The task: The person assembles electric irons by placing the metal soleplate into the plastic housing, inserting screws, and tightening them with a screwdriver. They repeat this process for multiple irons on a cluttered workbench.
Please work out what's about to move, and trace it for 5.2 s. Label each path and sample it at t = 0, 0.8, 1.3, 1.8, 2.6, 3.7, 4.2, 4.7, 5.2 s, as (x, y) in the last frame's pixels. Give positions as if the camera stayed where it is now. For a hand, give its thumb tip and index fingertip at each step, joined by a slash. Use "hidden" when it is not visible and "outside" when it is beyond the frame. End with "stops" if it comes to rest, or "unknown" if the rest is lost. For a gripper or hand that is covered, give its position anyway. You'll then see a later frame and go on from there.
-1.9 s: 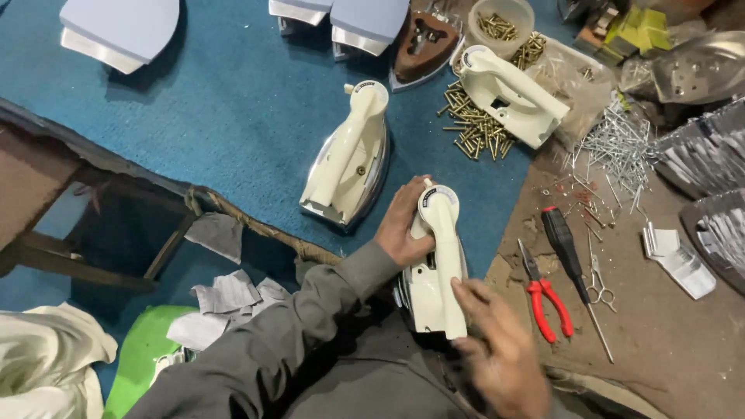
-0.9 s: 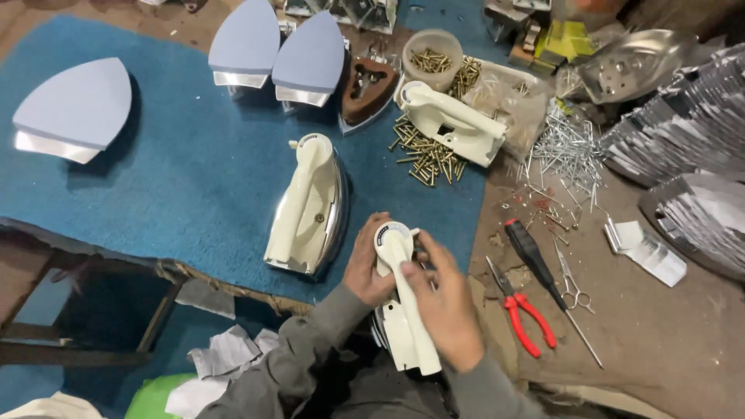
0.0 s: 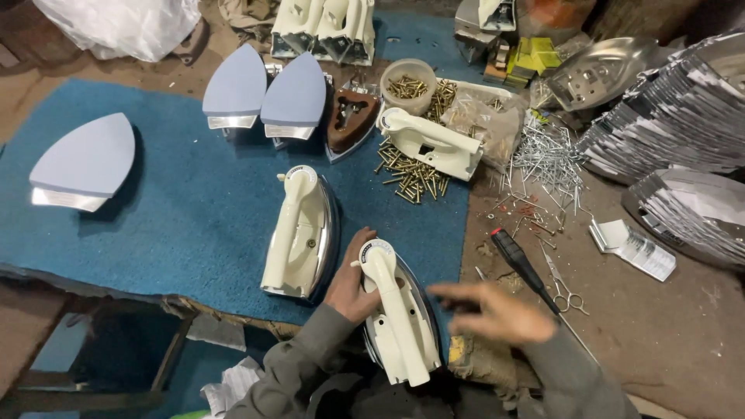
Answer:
black screwdriver with red cap: (538, 285) (538, 285) (538, 285) (538, 285) (538, 285) (538, 285) (535, 276) (503, 312) (461, 306)
brass screw: hidden hidden hidden hidden (445, 282) (412, 312) (408, 314) (411, 311) hidden
right hand: (437, 303)/(428, 260) (569, 229)/(563, 231) (542, 232)/(544, 228) (491, 191)/(488, 185) (437, 295)/(437, 276) (417, 308)/(414, 298) (535, 278)/(545, 262) (457, 317)/(469, 298) (423, 333)/(449, 264)

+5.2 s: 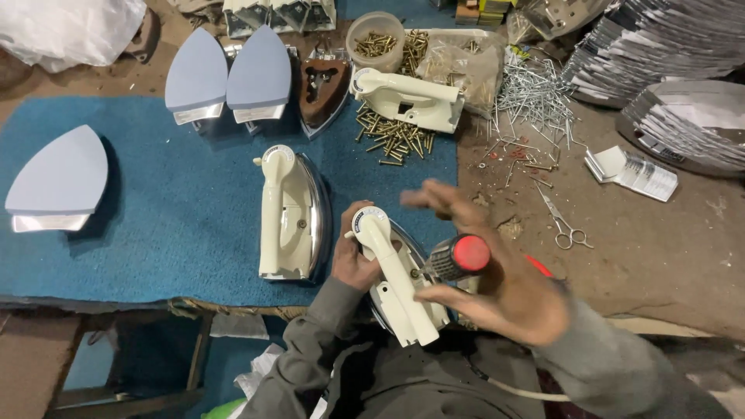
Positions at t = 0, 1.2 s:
cream electric iron: (396, 277) (386, 289)
black screwdriver with red cap: (451, 261) (238, 275)
right hand: (419, 294)/(433, 219) (367, 303)/(352, 272)

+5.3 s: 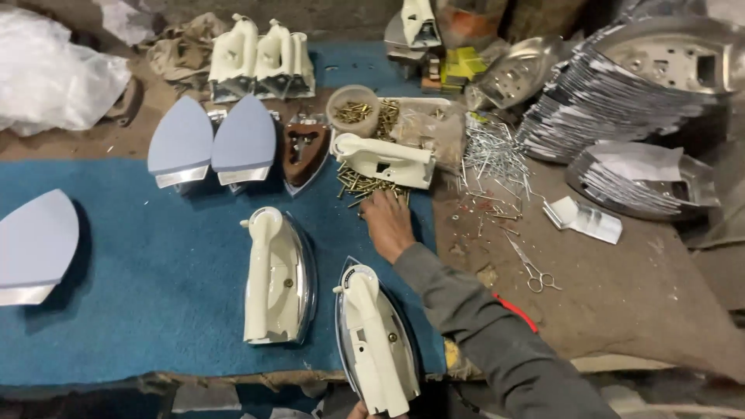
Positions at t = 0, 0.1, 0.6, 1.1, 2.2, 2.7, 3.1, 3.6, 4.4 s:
black screwdriver with red cap: hidden (426, 280) (426, 280) (426, 280) (426, 280) (432, 283) (494, 223) (463, 318) (426, 317)
brass screw with washer: hidden (383, 210) (488, 209) (474, 212) (443, 336) (353, 325) (377, 344) (371, 369) (356, 381)
right hand: (370, 213)/(370, 209) (393, 216)/(392, 208) (490, 217)/(489, 209) (469, 226)/(466, 220) (446, 350)/(461, 342) (438, 304)/(440, 285) (479, 273)/(475, 260) (409, 363)/(413, 343) (378, 369)/(379, 313)

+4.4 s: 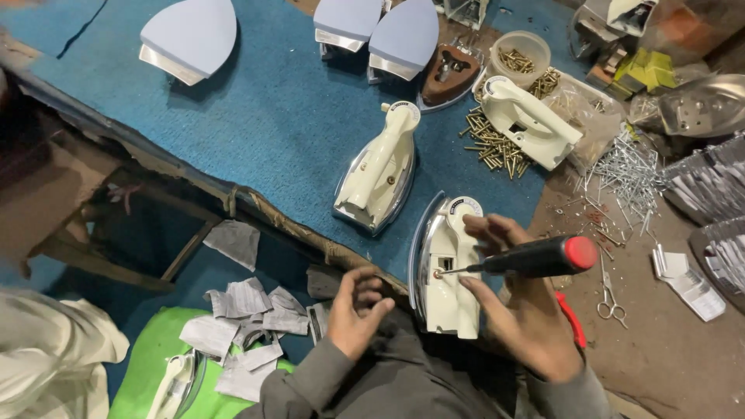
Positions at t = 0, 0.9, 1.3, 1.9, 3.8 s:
black screwdriver with red cap: (518, 261) (515, 271) (500, 255) (485, 258) (558, 229)
brass screw with washer: (439, 274) (445, 266) (456, 272) (455, 250) hidden
left hand: (394, 298)/(374, 265) (410, 323)/(372, 279) (429, 378)/(415, 301) (418, 371)/(414, 307) unknown
right hand: (463, 274)/(490, 233) (501, 290)/(496, 232) (486, 278)/(496, 240) (513, 252)/(488, 214) (506, 241)/(456, 211)

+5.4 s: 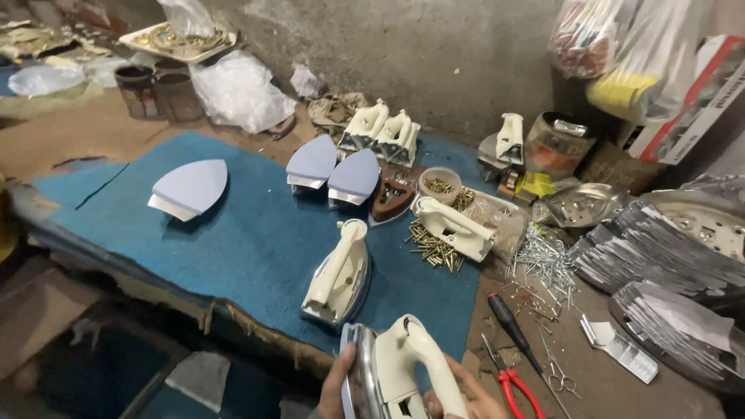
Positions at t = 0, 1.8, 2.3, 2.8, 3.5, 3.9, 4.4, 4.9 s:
cream electric iron: (396, 378) (432, 390) outside (468, 413) outside (444, 320) (451, 322) (427, 336)
black screwdriver with red cap: (523, 346) (523, 346) (523, 346) (523, 346) (523, 346) (523, 346) (517, 339) (512, 333)
brass screw with washer: hidden hidden hidden hidden hidden (438, 318) (444, 328) (416, 335)
left hand: (336, 358)/(367, 354) (432, 351)/(439, 357) (452, 375)/(456, 373) (447, 411)/(450, 343) (432, 400)/(429, 351) (406, 313)/(425, 311) (406, 291)/(429, 291) (386, 411)/(367, 370)

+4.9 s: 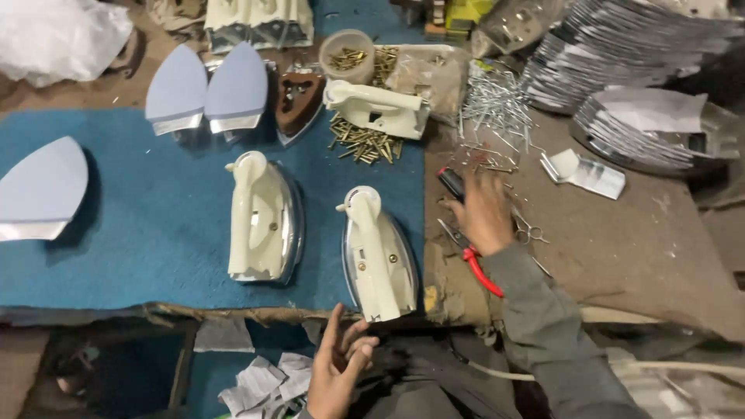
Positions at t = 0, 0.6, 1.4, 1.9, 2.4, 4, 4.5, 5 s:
black screwdriver with red cap: (471, 207) (502, 337) (415, 214) (415, 212) (503, 227) (372, 226) (327, 242) (438, 153)
left hand: (364, 338)/(337, 302) (368, 319)/(344, 296) (400, 360)/(358, 295) (395, 365)/(364, 293) (392, 357)/(366, 290) (385, 357)/(372, 290) (386, 361)/(366, 293) (392, 365)/(364, 291)
right hand: (447, 200)/(461, 176) (502, 319)/(480, 338) (401, 259)/(418, 245) (391, 242)/(420, 252) (545, 199)/(547, 196) (312, 235)/(332, 247) (298, 285)/(246, 277) (391, 166)/(381, 153)

